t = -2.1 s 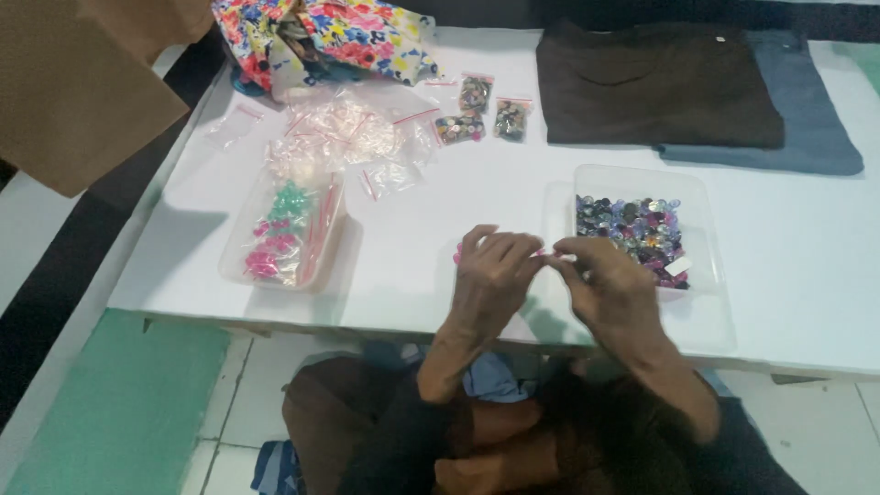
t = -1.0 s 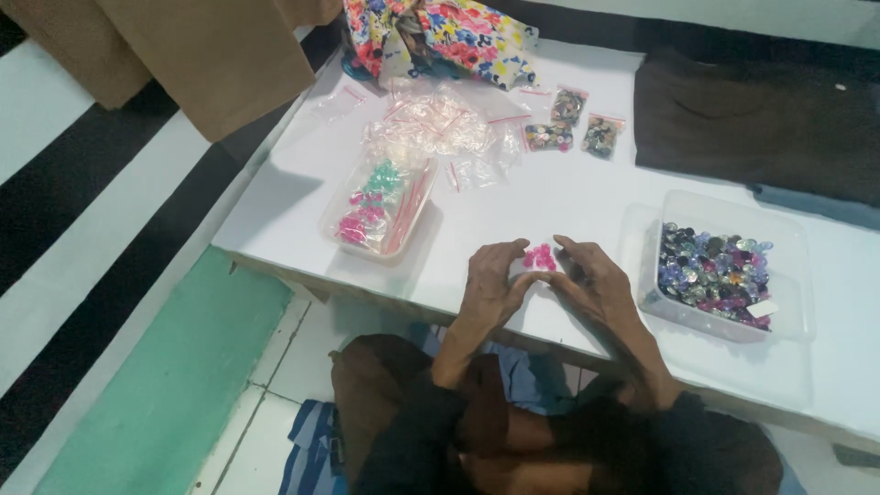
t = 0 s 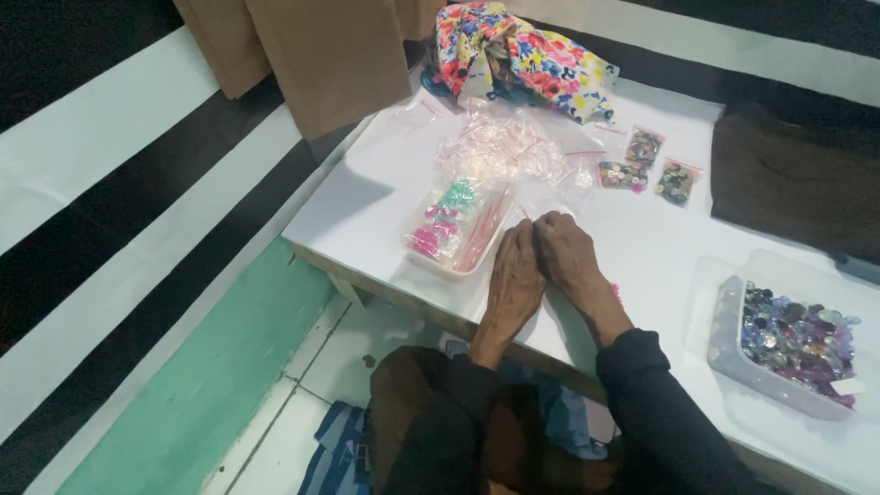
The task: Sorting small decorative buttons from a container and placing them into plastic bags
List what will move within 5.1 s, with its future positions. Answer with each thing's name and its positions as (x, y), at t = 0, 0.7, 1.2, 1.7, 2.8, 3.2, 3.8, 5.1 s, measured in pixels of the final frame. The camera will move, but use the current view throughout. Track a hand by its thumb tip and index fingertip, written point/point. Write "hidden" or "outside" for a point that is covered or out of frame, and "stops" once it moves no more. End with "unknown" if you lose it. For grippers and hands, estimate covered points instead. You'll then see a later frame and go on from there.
small clear zip bag: (540, 208) (558, 228) (629, 266) (647, 272) (650, 294) (642, 297) (633, 297) (602, 302)
left hand: (540, 264)/(532, 222) (549, 262)/(547, 229) (625, 275)/(619, 270) (662, 290)/(634, 258) (648, 304)/(666, 282) (620, 320)/(628, 302) (612, 309)/(618, 304) (583, 294)/(587, 290)
right hand: (539, 242)/(539, 233) (561, 252)/(556, 243) (636, 285)/(638, 263) (677, 286)/(674, 287) (660, 304)/(646, 299) (657, 310)/(641, 303) (659, 308)/(635, 295) (616, 324)/(625, 282)

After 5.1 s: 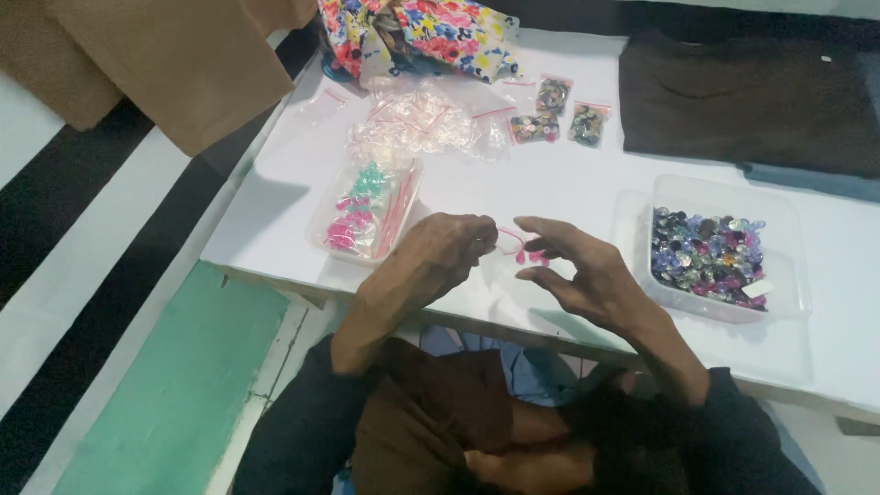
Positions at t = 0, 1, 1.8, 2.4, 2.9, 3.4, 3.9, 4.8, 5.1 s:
small clear zip bag: (503, 254) (506, 253) (498, 248) (499, 249) (499, 248) (490, 247) (484, 243) (483, 246) (476, 244)
bunch of pink buttons: (532, 257) (532, 257) (527, 251) (519, 256) (519, 256) (520, 258) (492, 257) (482, 257) (473, 254)
left hand: (484, 250)/(488, 246) (496, 240)/(500, 238) (487, 237)/(489, 233) (487, 236)/(491, 237) (492, 236)/(500, 232) (478, 233)/(484, 231) (474, 231)/(479, 229) (468, 234)/(477, 227) (458, 230)/(470, 223)
right hand: (519, 272)/(518, 230) (534, 234)/(537, 222) (535, 245)/(528, 229) (542, 237)/(543, 223) (513, 233)/(506, 211) (530, 257)/(520, 246) (530, 262)/(523, 247) (520, 233)/(513, 217) (512, 274)/(501, 256)

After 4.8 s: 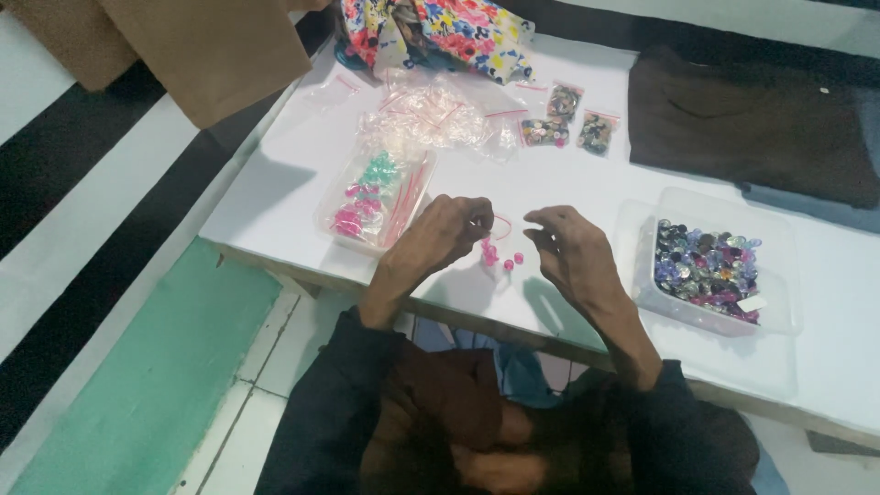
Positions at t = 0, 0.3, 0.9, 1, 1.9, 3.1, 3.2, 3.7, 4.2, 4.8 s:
small clear zip bag: (494, 243) (486, 241) (497, 244) (496, 245) (528, 234) (511, 254) (516, 254) (518, 249) (415, 171) (366, 202)
bunch of pink buttons: (492, 254) (483, 250) (495, 253) (496, 255) (531, 245) (512, 264) (517, 264) (518, 266) (391, 187) (356, 210)
left hand: (479, 230)/(489, 224) (470, 225)/(483, 220) (484, 232)/(498, 225) (480, 233)/(493, 227) (533, 230)/(516, 211) (518, 229)/(511, 224) (518, 240)/(511, 220) (529, 251)/(509, 220) (403, 165)/(412, 143) (378, 160)/(361, 141)
right hand: (533, 233)/(527, 216) (518, 274)/(508, 255) (506, 227)/(497, 208) (503, 226)/(501, 208) (526, 249)/(547, 201) (518, 243)/(518, 233) (525, 236)/(525, 219) (539, 218)/(536, 214) (448, 180)/(452, 185) (387, 204)/(391, 182)

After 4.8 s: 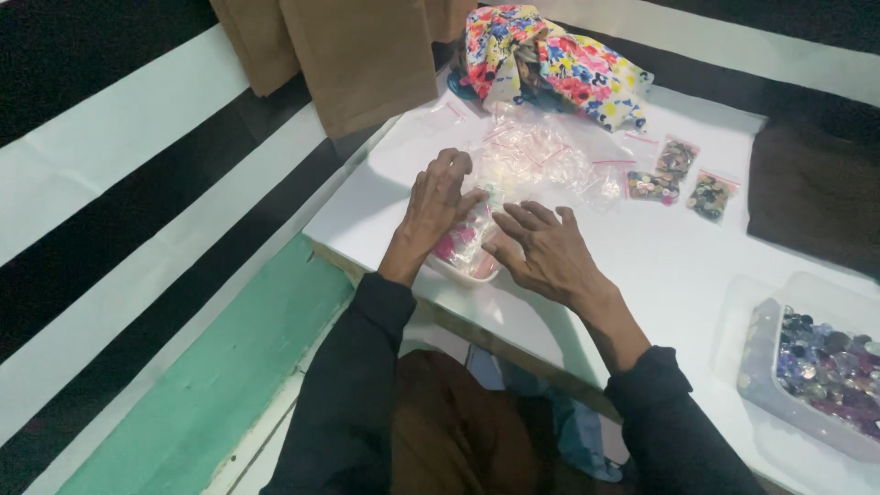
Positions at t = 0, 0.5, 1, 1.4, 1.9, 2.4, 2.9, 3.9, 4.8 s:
left hand: (481, 194)/(470, 174) (472, 202)/(477, 190) (490, 189)/(489, 182) (511, 164)/(513, 154) (838, 342)/(860, 336) (823, 353)/(818, 354) (859, 344)/(864, 342) (834, 354)/(843, 356) (815, 337)/(833, 337)
right hand: (490, 241)/(493, 219) (478, 245)/(489, 224) (481, 247)/(492, 209) (517, 248)/(530, 209) outside/(871, 353) (849, 356)/(844, 352) outside (862, 331)/(855, 328) (850, 349)/(842, 338)

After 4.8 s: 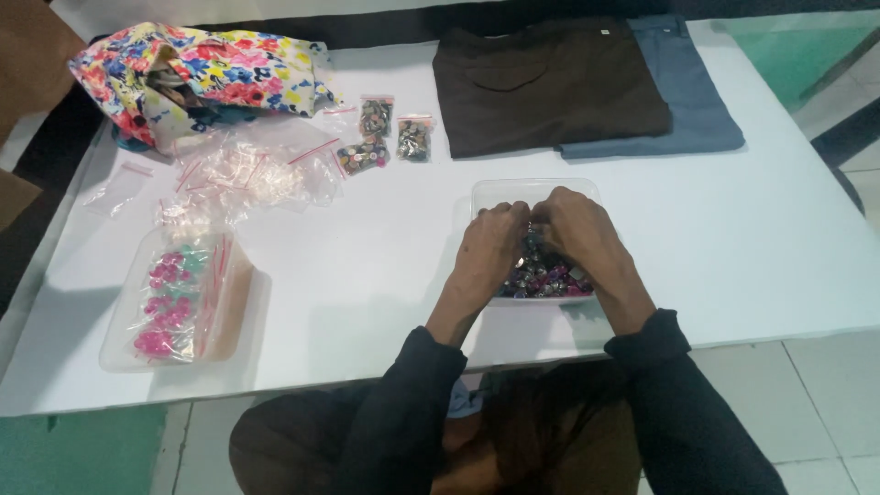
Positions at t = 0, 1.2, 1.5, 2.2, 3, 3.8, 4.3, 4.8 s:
left hand: (512, 232)/(523, 225) (517, 222)/(516, 213) (515, 221)/(517, 210) (518, 220)/(522, 213) (516, 216)/(518, 208) (514, 221)/(517, 213) (521, 220)/(525, 214) (522, 216)/(529, 211)
right hand: (541, 226)/(534, 219) (527, 213)/(524, 196) (528, 214)/(524, 196) (524, 210)/(521, 199) (549, 207)/(547, 209) (551, 211)/(549, 207) (542, 222)/(544, 222) (540, 215)/(535, 202)

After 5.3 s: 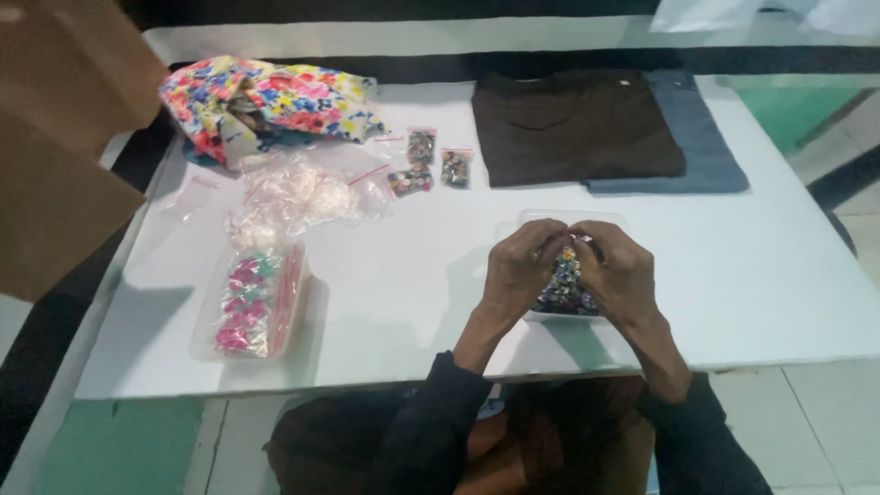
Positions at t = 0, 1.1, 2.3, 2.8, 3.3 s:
bunch of pink buttons: (571, 235) (423, 283) (437, 284) stops
left hand: (563, 238)/(566, 233) (422, 288)/(415, 272) (537, 259)/(556, 243) (539, 257)/(557, 245) (539, 260)/(553, 256)
right hand: (576, 241)/(574, 231) (425, 292)/(426, 267) (569, 253)/(554, 254) (595, 253)/(576, 248) (585, 251)/(581, 253)

